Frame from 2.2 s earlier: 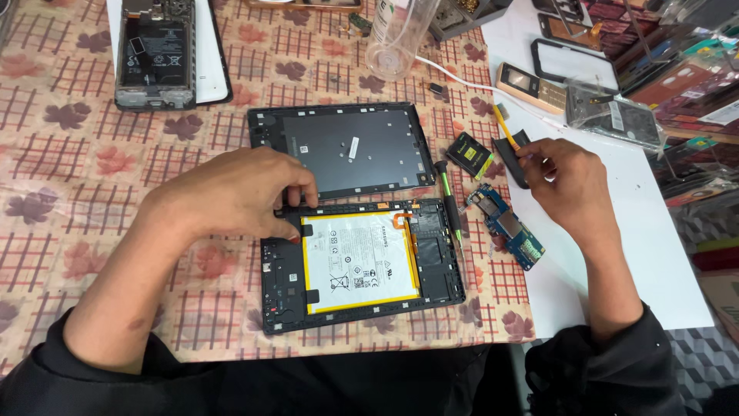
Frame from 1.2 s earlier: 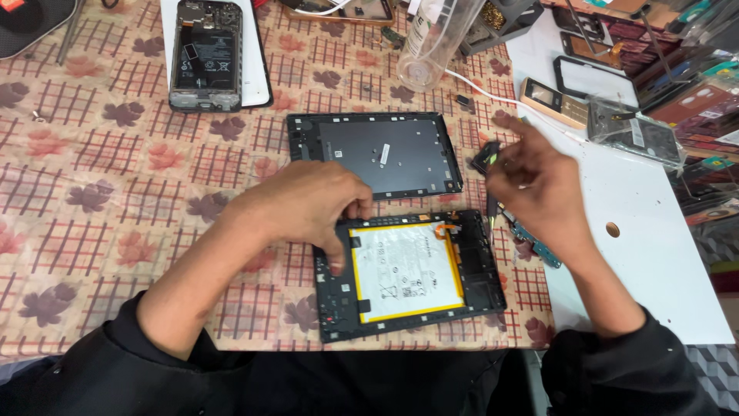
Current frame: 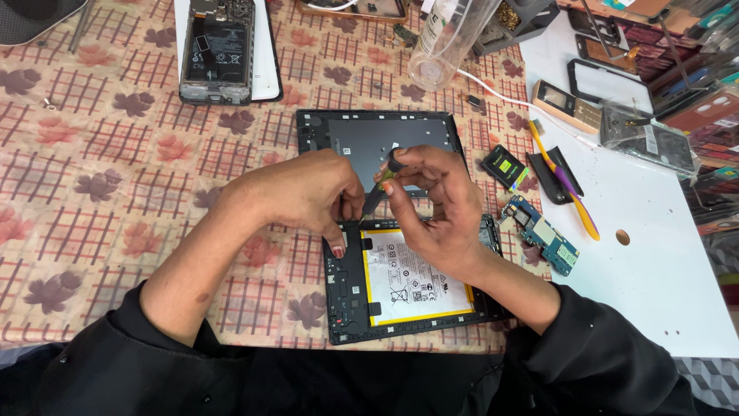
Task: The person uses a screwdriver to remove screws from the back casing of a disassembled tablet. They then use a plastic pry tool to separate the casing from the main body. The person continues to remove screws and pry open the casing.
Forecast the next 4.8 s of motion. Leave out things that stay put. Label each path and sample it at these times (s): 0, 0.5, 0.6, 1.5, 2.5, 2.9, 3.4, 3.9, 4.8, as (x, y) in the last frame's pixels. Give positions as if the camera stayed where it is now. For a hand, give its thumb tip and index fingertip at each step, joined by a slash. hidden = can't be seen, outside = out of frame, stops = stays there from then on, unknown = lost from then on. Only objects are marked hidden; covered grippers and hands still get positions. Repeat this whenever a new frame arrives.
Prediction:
black and green screwdriver: (379, 190) (379, 191) (376, 192) (370, 198) (373, 193) (372, 196) (383, 191) (397, 180) (562, 195)
left hand: (335, 253)/(347, 218) (336, 252)/(345, 219) (336, 252)/(345, 219) (336, 241)/(347, 226) (338, 229)/(345, 221) (339, 226)/(345, 221) (349, 228)/(345, 213) (348, 230)/(351, 223) (391, 217)/(397, 211)
right hand: (392, 187)/(408, 154) (389, 189)/(404, 156) (381, 194)/(404, 160) (362, 224)/(384, 169) (376, 215)/(391, 160) (374, 215)/(386, 165) (386, 206)/(409, 160) (400, 195)/(430, 149) (539, 224)/(546, 201)

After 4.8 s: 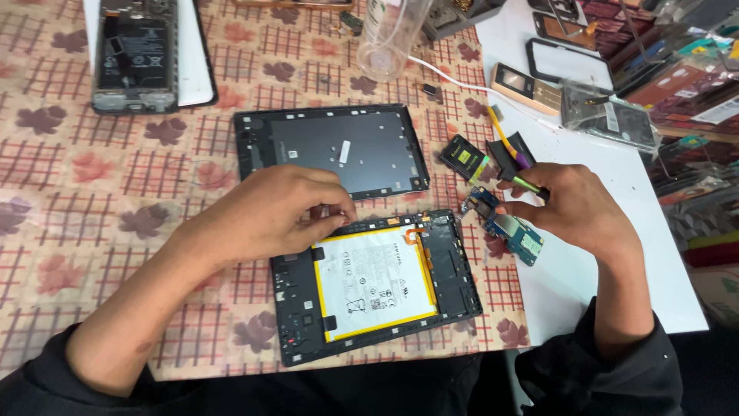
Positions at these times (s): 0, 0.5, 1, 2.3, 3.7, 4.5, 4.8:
black and green screwdriver: (522, 184) (530, 181) (461, 294) (452, 169) (326, 241) (329, 239) (313, 252)
open tablet body with white and yellow battery: (374, 283) (377, 285) (378, 289) (371, 289) (360, 290) stops
blue circuit board: (505, 225) (517, 212) (487, 213) (469, 231) stops
left hand: (339, 225)/(346, 217) (374, 238)/(376, 231) (422, 263)/(431, 236) (271, 171)/(287, 155) (294, 273)/(298, 253) stops
right hand: (499, 216)/(506, 191) (522, 204)/(519, 184) (484, 291)/(446, 291) (446, 184)/(439, 157) (321, 252)/(348, 211) (325, 253)/(352, 216) (312, 273)/(325, 230)

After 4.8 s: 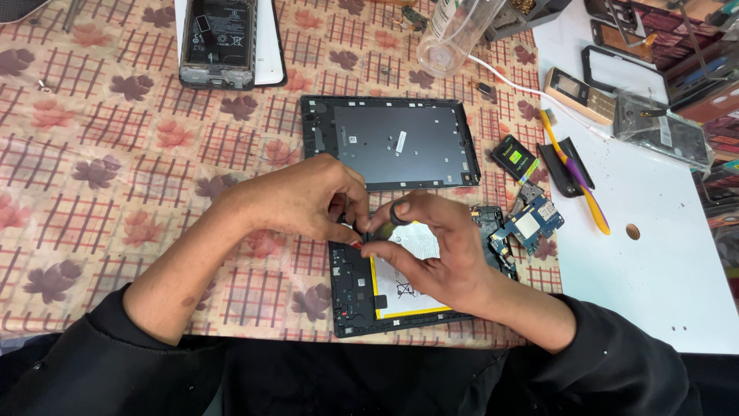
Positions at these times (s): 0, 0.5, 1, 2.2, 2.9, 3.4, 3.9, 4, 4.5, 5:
black and green screwdriver: (385, 229) (391, 226) (388, 226) (395, 216) (415, 203) (447, 189) (409, 219) (391, 229) (376, 238) (362, 246)
left hand: (352, 248)/(358, 230) (354, 249)/(357, 232) (353, 249)/(357, 234) (357, 254)/(363, 241) (358, 256)/(364, 249) (349, 254)/(357, 229) (380, 151)/(367, 135) (360, 146)/(361, 136) (352, 247)/(357, 221) (338, 257)/(352, 230)
right hand: (376, 250)/(405, 208) (390, 248)/(419, 199) (382, 260)/(404, 201) (399, 230)/(419, 192) (411, 219)/(448, 171) (439, 199)/(496, 163) (399, 235)/(441, 176) (381, 251)/(417, 192) (366, 263)/(397, 210) (358, 282)/(373, 241)

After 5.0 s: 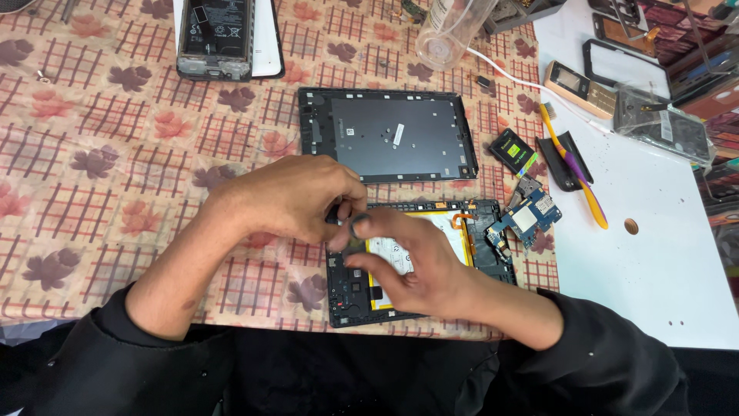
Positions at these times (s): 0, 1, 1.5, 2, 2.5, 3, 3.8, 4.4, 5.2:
black and green screwdriver: (356, 235) (356, 245) (363, 252) (370, 242) (416, 210) (427, 198) (426, 198) (417, 201) (375, 227)
left hand: (334, 247)/(348, 221) (319, 245)/(336, 225) (332, 250)/(339, 238) (334, 270)/(343, 253) (326, 266)/(335, 247) (326, 269)/(334, 248) (319, 280)/(326, 269) (324, 264)/(332, 245) (337, 260)/(340, 249)
right hand: (352, 271)/(366, 229) (360, 265)/(372, 231) (354, 284)/(370, 236) (365, 259)/(390, 224) (409, 224)/(461, 181) (423, 209)/(476, 167) (419, 211)/(473, 171) (412, 213)/(464, 171) (370, 246)/(401, 201)

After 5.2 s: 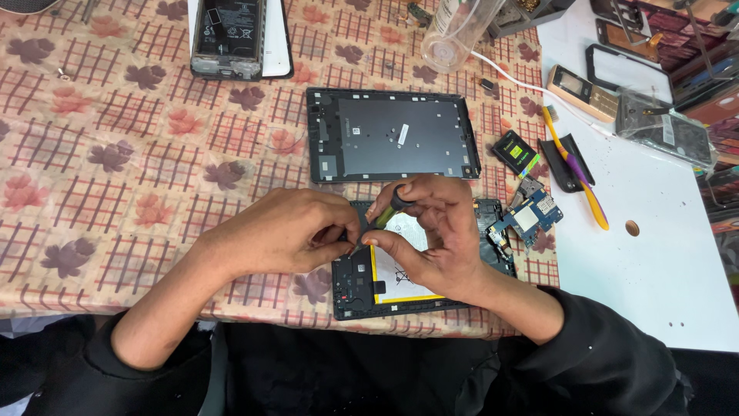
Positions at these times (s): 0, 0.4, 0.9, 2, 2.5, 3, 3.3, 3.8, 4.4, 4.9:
black and green screwdriver: (380, 221) (368, 226) (364, 237) (373, 229) (401, 210) (464, 144) (413, 193) (373, 217) (367, 216) (369, 223)
left hand: (343, 253)/(345, 243) (341, 256)/(325, 245) (337, 252)/(334, 240) (350, 251)/(340, 236) (343, 264)/(344, 253) (358, 151)/(362, 141) (347, 164)/(367, 142) (355, 201)/(354, 192) stops
right hand: (375, 239)/(406, 195) (363, 248)/(386, 203) (363, 266)/(379, 224) (373, 253)/(392, 212) (410, 217)/(443, 175) (464, 150)/(530, 107) (408, 208)/(454, 153) (372, 232)/(401, 188) (363, 233)/(395, 194) (359, 242)/(390, 206)

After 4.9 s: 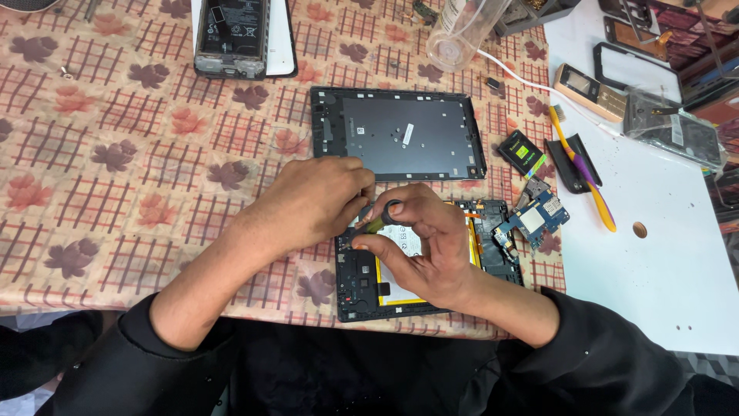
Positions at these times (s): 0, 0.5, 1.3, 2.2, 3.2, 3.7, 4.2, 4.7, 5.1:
black and green screwdriver: (374, 225) (364, 215) (354, 235) (359, 219) (370, 224) (439, 171) (446, 169) (435, 201) (471, 173)
left hand: (361, 202)/(359, 197) (357, 204)/(358, 193) (342, 223)/(356, 198) (345, 213)/(355, 197) (333, 254)/(333, 241) (344, 253)/(341, 250) (325, 256)/(340, 233) (381, 146)/(382, 143) (358, 184)/(372, 178)
right hand: (364, 244)/(396, 209) (352, 236)/(385, 190) (349, 252)/(368, 221) (353, 241)/(373, 201) (374, 237)/(398, 209) (453, 165)/(497, 133) (458, 165)/(502, 135) (442, 204)/(483, 176) (477, 168)/(526, 131)

